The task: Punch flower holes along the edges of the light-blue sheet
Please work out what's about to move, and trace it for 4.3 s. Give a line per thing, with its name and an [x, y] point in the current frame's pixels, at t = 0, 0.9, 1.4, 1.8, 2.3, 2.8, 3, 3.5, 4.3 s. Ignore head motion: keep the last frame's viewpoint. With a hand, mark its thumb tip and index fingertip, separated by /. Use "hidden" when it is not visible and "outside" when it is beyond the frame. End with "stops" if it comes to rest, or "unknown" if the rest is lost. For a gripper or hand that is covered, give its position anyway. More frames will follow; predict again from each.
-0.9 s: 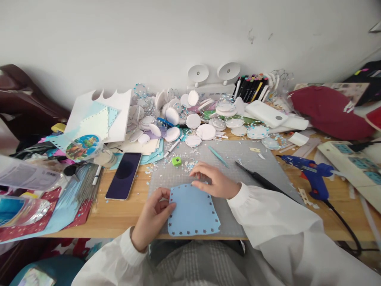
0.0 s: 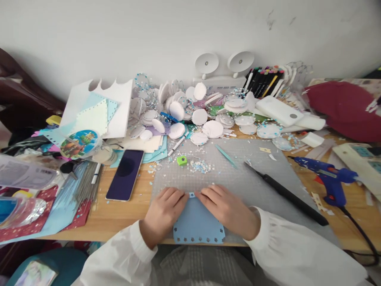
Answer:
left hand: [185, 202]/[190, 196] [182, 199]/[189, 193] [183, 199]/[189, 195] [184, 200]/[189, 197] [182, 201]/[189, 196] [201, 224]/[204, 200] [202, 222]/[200, 197] stops
right hand: [204, 202]/[196, 195] [213, 208]/[200, 199] [213, 206]/[201, 202] [210, 205]/[199, 194] [212, 202]/[200, 193] [214, 202]/[200, 194] [215, 202]/[200, 194] [217, 200]/[201, 195] [219, 198]/[207, 193]

